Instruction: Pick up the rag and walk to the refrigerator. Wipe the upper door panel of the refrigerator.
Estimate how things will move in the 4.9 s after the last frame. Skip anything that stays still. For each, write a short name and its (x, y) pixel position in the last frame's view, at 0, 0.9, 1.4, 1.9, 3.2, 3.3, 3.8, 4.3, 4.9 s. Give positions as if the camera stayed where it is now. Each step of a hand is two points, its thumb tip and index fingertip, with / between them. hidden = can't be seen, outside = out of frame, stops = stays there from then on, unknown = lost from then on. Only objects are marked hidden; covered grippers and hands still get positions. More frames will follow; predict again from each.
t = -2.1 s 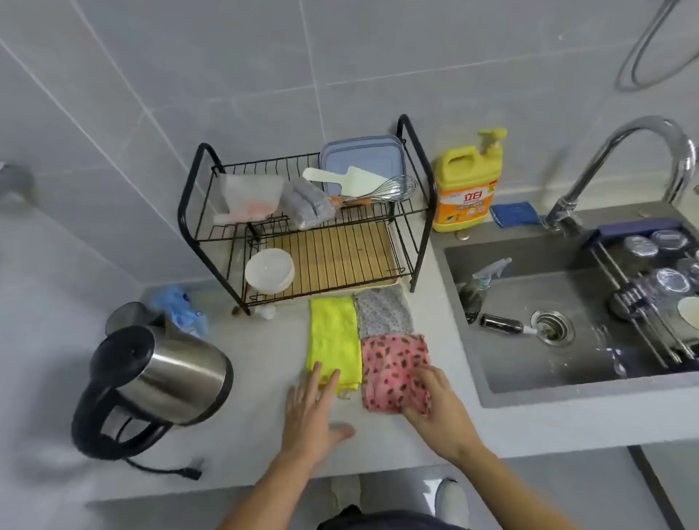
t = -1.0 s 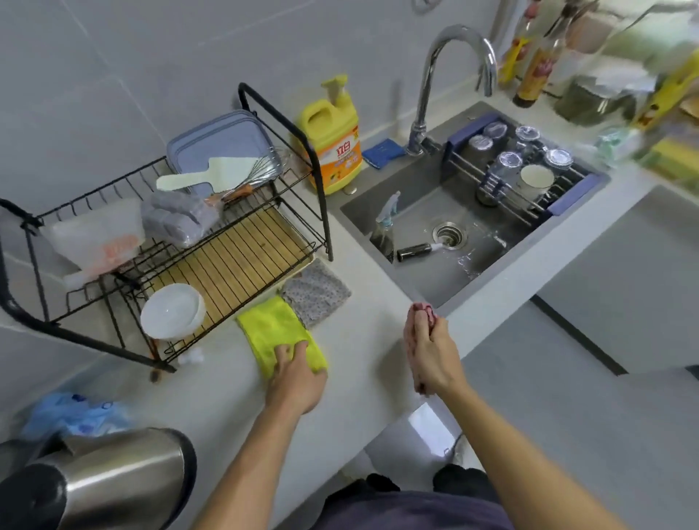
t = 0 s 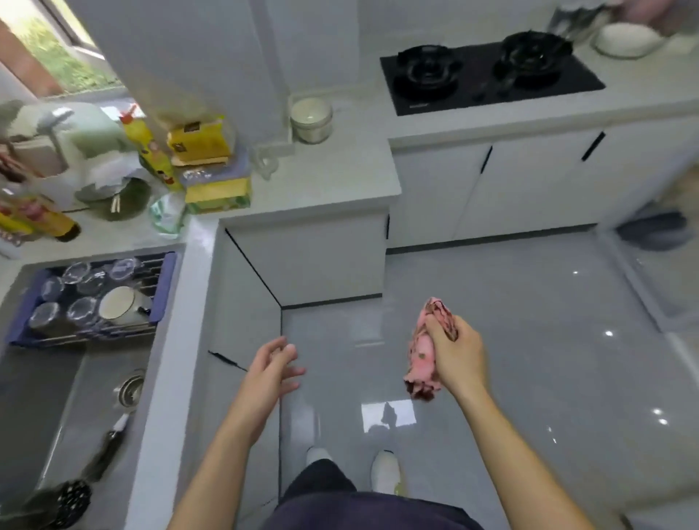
pink patterned rag: (427, 350) (537, 254) (659, 247) outside outside outside outside outside hidden
left hand: (292, 346)/(288, 339) (432, 197)/(432, 201) (554, 187)/(559, 190) (677, 178)/(682, 184) outside outside outside unknown
right hand: (433, 320)/(431, 333) (560, 241)/(551, 242) (689, 234)/(671, 243) outside outside outside outside unknown

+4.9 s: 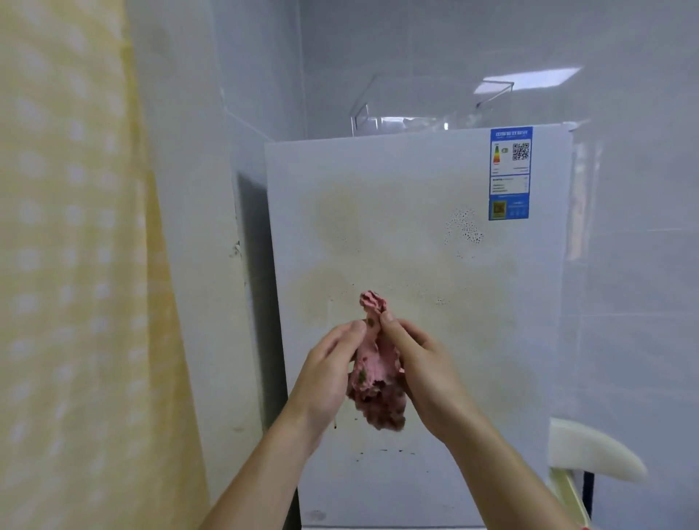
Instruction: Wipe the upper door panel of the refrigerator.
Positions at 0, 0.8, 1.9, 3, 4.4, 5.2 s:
pink patterned rag: (377, 364) (357, 354) (323, 391) (357, 382) (358, 377) (349, 391)
left hand: (364, 320)/(383, 322) (323, 360)/(339, 338) (324, 308)/(331, 316) (329, 355)/(336, 342) (272, 346)/(284, 347) (342, 351)/(340, 342)
right hand: (380, 310)/(365, 327) (393, 278)/(403, 302) (345, 381)/(350, 385) (381, 332)/(379, 313) (425, 330)/(431, 335) (382, 318)/(373, 324)

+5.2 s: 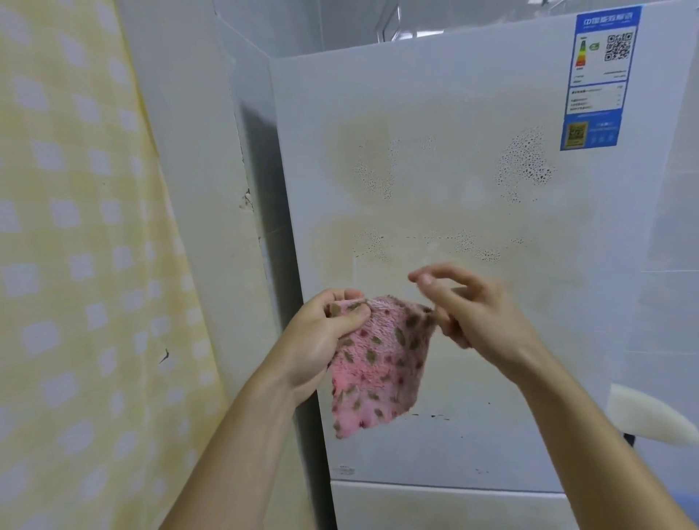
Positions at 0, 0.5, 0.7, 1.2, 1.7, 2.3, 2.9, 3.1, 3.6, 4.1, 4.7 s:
pink patterned rag: (379, 361) (374, 344) (376, 315) (348, 225) (335, 201) (322, 179) (316, 165) (324, 182) (320, 181) (310, 115) (313, 179)
left hand: (370, 315)/(368, 304) (354, 286)/(352, 286) (348, 273)/(342, 261) (322, 198)/(316, 189) (248, 187)/(223, 150) stops
right hand: (419, 277)/(408, 284) (402, 310)/(406, 321) (397, 266)/(417, 293) (345, 240)/(339, 218) (309, 218)/(324, 169) (305, 192)/(317, 150) (302, 179)/(306, 139) (305, 188)/(312, 148) (306, 193)/(310, 152) (285, 122)/(296, 73) (301, 185)/(299, 147)

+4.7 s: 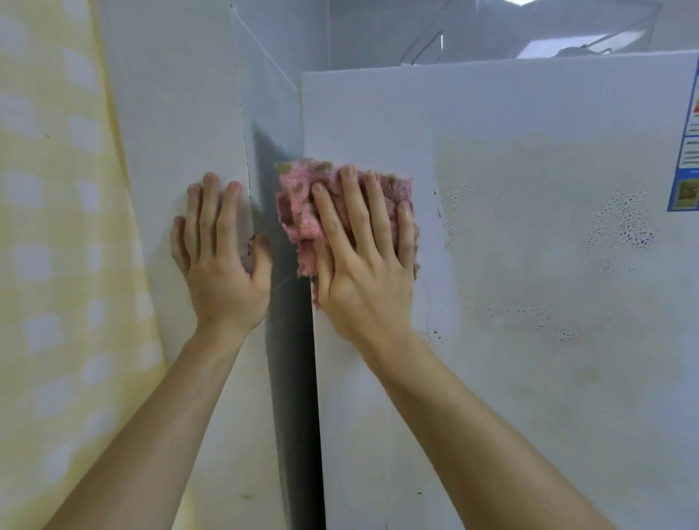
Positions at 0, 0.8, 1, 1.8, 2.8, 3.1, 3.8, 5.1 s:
pink patterned rag: (347, 227) (372, 127) (371, 253) (328, 267) (380, 183) (387, 157) (430, 203) (501, 225)
left hand: (252, 230)/(223, 184) (252, 230)/(223, 184) (252, 231)/(223, 183) (253, 236)/(225, 185) (251, 232)/(226, 184) (252, 231)/(227, 185) (345, 216)/(346, 163) (350, 212)/(352, 166)
right hand: (330, 234)/(333, 185) (348, 131)/(362, 74) (348, 254)/(360, 202) (313, 272)/(305, 219) (357, 183)/(366, 132) (365, 165)/(381, 113) (412, 208)/(430, 155) (474, 228)/(501, 178)

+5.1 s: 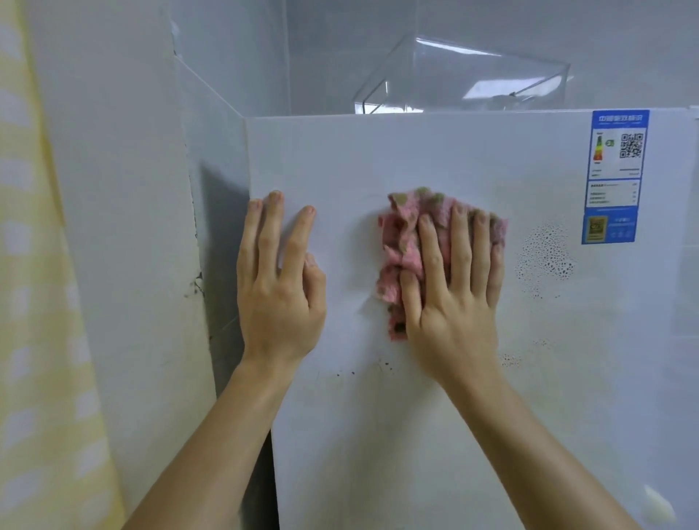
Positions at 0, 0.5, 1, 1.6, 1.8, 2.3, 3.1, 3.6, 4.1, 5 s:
pink patterned rag: (440, 259) (464, 180) (483, 221) (509, 261) (535, 180) (548, 254) (610, 194) (621, 263) (624, 280) (603, 270)
left hand: (298, 249)/(298, 205) (326, 246)/(326, 197) (330, 249)/(338, 202) (362, 253)/(372, 206) (379, 246)/(377, 198) (377, 246)/(380, 198) (385, 245)/(382, 198) stops
right hand: (417, 262)/(437, 216) (435, 185)/(460, 129) (453, 218)/(476, 168) (486, 254)/(509, 204) (509, 180)/(536, 127) (522, 251)/(544, 203) (585, 192)/(615, 143) (598, 262)/(636, 224) (607, 283)/(647, 244) (576, 272)/(608, 228)

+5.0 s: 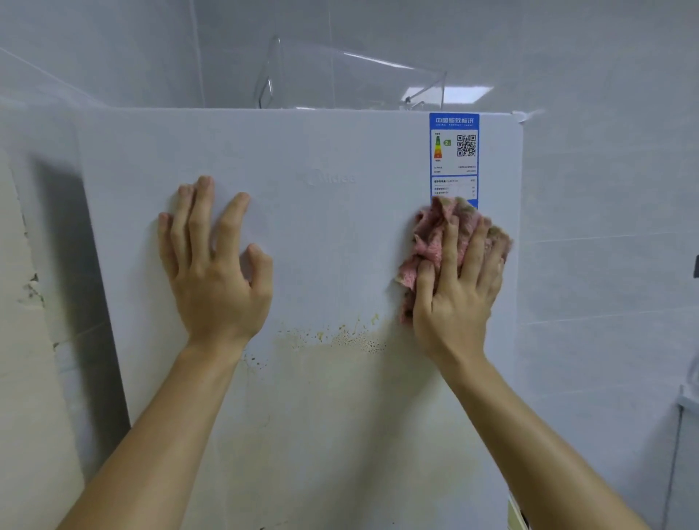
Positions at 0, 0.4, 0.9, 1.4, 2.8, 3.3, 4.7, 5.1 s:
pink patterned rag: (452, 259) (411, 225) (305, 179) (238, 305) (168, 415) (143, 319) (182, 249) (174, 368)
left hand: (243, 240)/(232, 192) (242, 241)/(232, 193) (142, 250)/(151, 198) (116, 268)/(111, 222) (60, 340)/(19, 290) (62, 355)/(20, 306) (58, 358)/(28, 306) (59, 357)/(27, 307)
right hand: (430, 261)/(455, 220) (393, 225)/(409, 186) (263, 190)/(289, 127) (198, 312)/(208, 259) (142, 434)/(134, 387) (101, 341)/(116, 285) (163, 243)/(175, 196) (158, 381)/(122, 353)

